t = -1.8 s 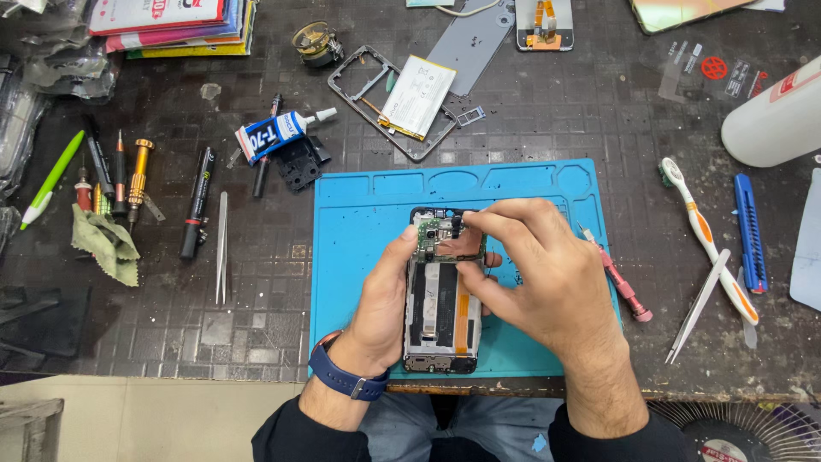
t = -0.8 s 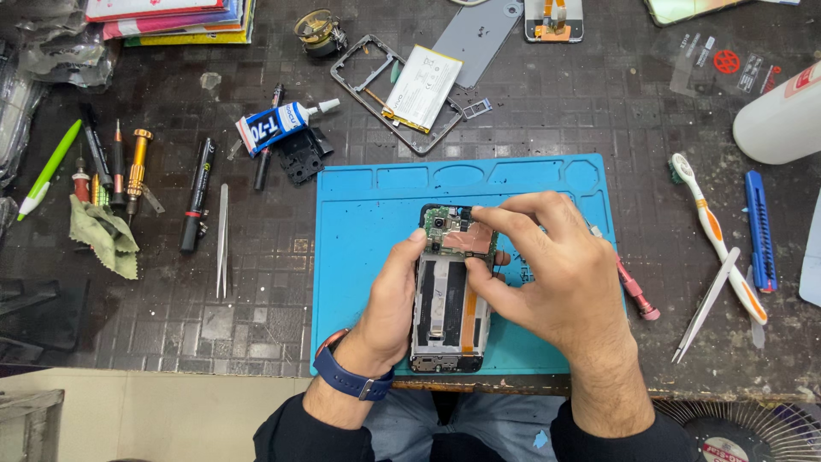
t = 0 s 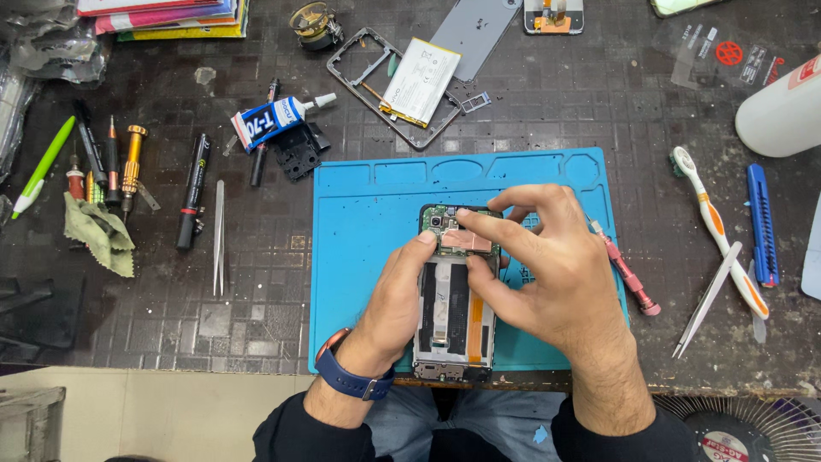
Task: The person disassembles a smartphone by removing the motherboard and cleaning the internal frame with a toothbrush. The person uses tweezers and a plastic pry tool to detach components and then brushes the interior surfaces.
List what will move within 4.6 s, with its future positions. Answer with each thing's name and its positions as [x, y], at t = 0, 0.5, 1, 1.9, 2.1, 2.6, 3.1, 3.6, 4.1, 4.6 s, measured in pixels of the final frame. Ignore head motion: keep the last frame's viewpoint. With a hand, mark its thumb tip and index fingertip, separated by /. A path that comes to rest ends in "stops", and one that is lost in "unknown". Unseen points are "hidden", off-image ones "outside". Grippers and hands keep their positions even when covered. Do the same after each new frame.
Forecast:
opened smartphone chassis: [457, 295] [456, 301] [458, 305] [449, 307] [450, 307] [458, 310] [457, 313] [451, 317] [445, 293] [451, 302]
green motherboard with copper foil: [459, 232] [450, 237] [461, 250] [451, 241] [451, 241] [465, 248] [464, 237] [469, 239] [451, 230] [454, 236]
left hand: [426, 235]/[477, 244] [434, 238]/[472, 244] [445, 253]/[477, 252] [432, 243]/[470, 254] [434, 243]/[471, 252] [448, 253]/[477, 263] [424, 253]/[472, 244] [418, 274]/[491, 245] [423, 282]/[475, 220] [430, 294]/[456, 221]
right hand: [477, 259]/[467, 214] [463, 267]/[451, 219] [501, 242]/[498, 237] [509, 221]/[485, 232] [497, 236]/[484, 234] [486, 252]/[500, 248] [491, 235]/[486, 226] [499, 239]/[500, 203] [484, 231]/[500, 182] [465, 259]/[458, 239]

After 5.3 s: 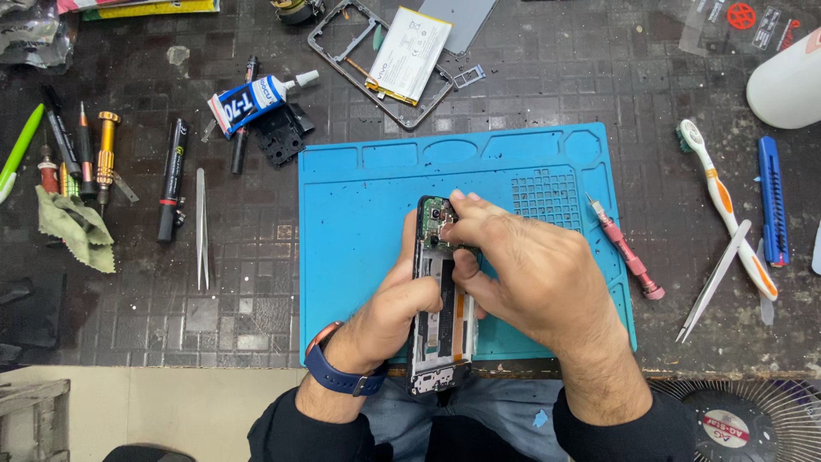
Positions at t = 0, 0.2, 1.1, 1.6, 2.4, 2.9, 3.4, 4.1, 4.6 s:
green motherboard with copper foil: [443, 225] [440, 222] [440, 228] [445, 229] [445, 232] [441, 233] [431, 226] [422, 219] [432, 218]
silver tweezers: [715, 280] [715, 280] [715, 280] [715, 280] [715, 280] [715, 280] [715, 280] [715, 280] [698, 269]
left hand: [430, 297]/[454, 215] [428, 295]/[452, 215] [392, 215]/[466, 224] [389, 213]/[466, 225] [388, 217]/[472, 231] [383, 218]/[477, 229] [421, 235]/[468, 230] [429, 222]/[464, 218] [435, 222]/[476, 224]
right hand: [455, 254]/[459, 227] [457, 247]/[459, 224] [455, 256]/[464, 219] [461, 259]/[473, 216] [457, 262]/[471, 222] [450, 259]/[474, 207] [469, 243]/[476, 195] [564, 210]/[586, 185] [664, 296]/[717, 279]

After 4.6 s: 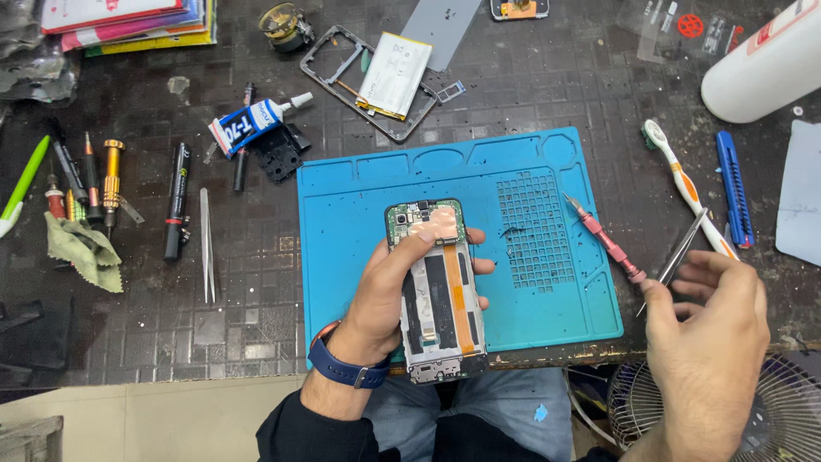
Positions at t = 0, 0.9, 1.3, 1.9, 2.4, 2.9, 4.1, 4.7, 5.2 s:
opened smartphone chassis: [435, 291] [441, 294] [441, 293] [447, 297] [443, 298] [444, 299] [449, 320] [477, 275] [444, 216]
green motherboard with copper foil: [425, 225] [434, 226] [435, 225] [441, 230] [440, 230] [439, 231] [463, 256] [538, 252] [472, 267]
silver tweezers: [677, 257] [747, 258] [601, 272] [553, 263] [548, 272] [544, 274] [564, 215] stops
left hand: [427, 227]/[467, 228] [432, 229]/[470, 222] [432, 226]/[473, 225] [439, 230]/[479, 232] [436, 231]/[483, 239] [437, 227]/[487, 244] [458, 255]/[496, 259] [376, 206]/[458, 216] [432, 240]/[446, 198]
right hand: [650, 286]/[696, 267] [734, 301]/[739, 288] [567, 277]/[575, 255] [524, 269]/[529, 255] [520, 274]/[520, 267] [521, 278]/[524, 273] [504, 258]/[485, 211] [554, 231]/[527, 206] [504, 273]/[508, 238]

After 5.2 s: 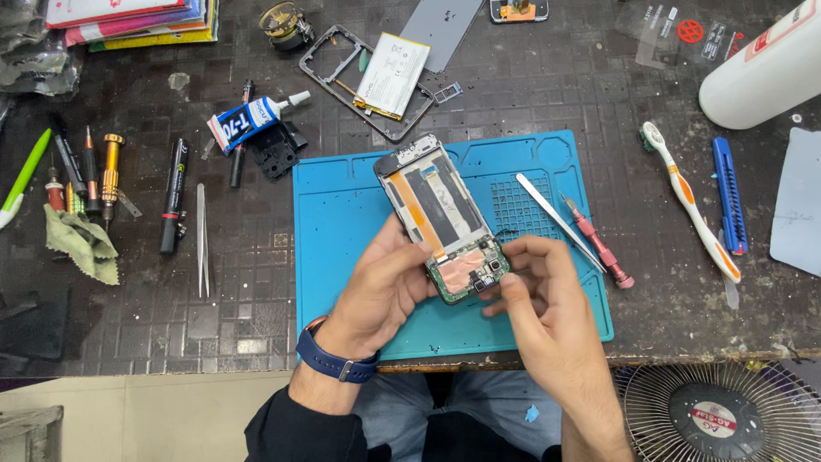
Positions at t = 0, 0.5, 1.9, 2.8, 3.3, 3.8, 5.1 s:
opened smartphone chassis: [441, 218] [464, 239] [463, 242] [464, 239] [464, 237] [463, 238] [468, 251]
green motherboard with copper foil: [468, 269] [482, 298] [495, 314] [485, 298] [492, 303] [497, 298] [486, 308]
left hand: [428, 241]/[444, 200] [449, 253]/[469, 227] [447, 259]/[466, 224] [449, 258]/[465, 218] [449, 261]/[467, 221] [465, 287]/[465, 218] [458, 274]/[468, 235]
right hand: [500, 276]/[505, 241] [501, 330]/[487, 268] [516, 324]/[500, 290] [512, 315]/[503, 263] [518, 333]/[512, 273] [520, 328]/[516, 269] [506, 332]/[502, 276]

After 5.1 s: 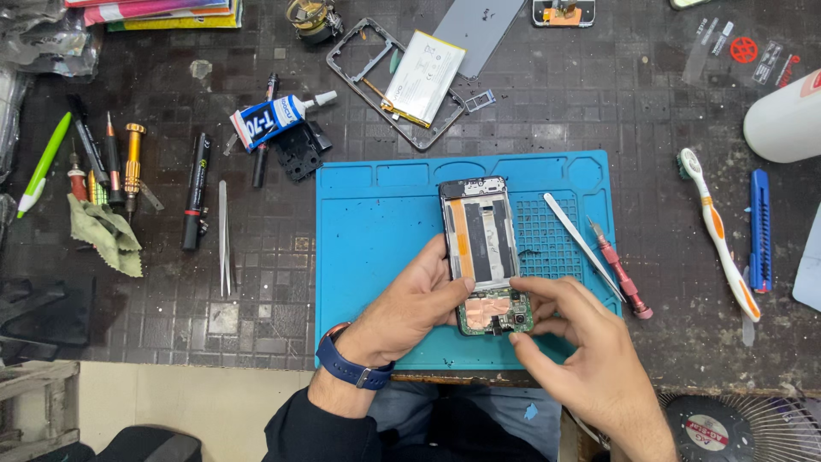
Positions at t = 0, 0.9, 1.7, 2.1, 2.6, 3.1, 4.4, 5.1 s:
right hand: [514, 338]/[515, 282] [521, 342]/[513, 282] [514, 344]/[510, 286] [511, 341]/[502, 280] [503, 346]/[498, 284] [499, 343]/[498, 289] [507, 348]/[508, 292] [497, 344]/[499, 291]

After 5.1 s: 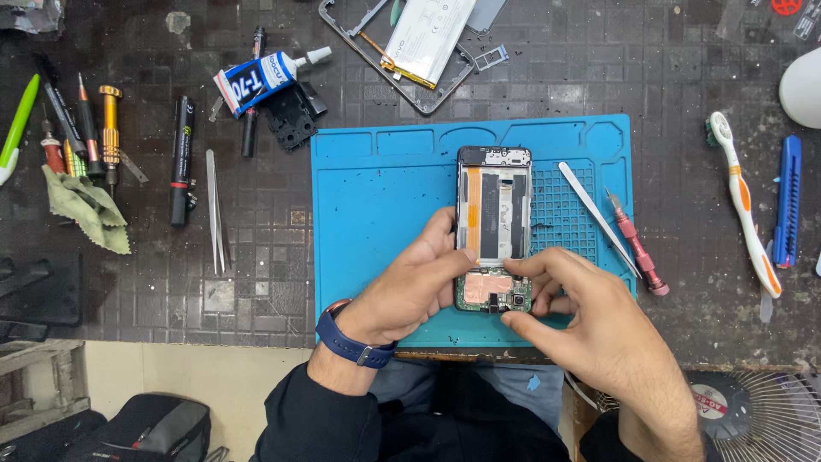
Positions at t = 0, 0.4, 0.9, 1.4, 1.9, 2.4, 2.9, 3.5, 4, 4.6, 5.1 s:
left hand: [472, 250]/[487, 212] [467, 264]/[482, 206] [468, 272]/[482, 213] [469, 273]/[480, 212] [464, 276]/[473, 213] [465, 276]/[475, 201] [465, 280]/[478, 205] [467, 283]/[482, 208] [493, 293]/[487, 205] stops
right hand: [501, 319]/[503, 265] [504, 321]/[502, 265] [504, 322]/[505, 263] [503, 321]/[505, 262] [508, 323]/[526, 246] [510, 322]/[537, 247] [515, 325]/[537, 257] [521, 309]/[526, 284] [515, 304]/[524, 290] [518, 291]/[521, 285] [521, 292]/[521, 280]

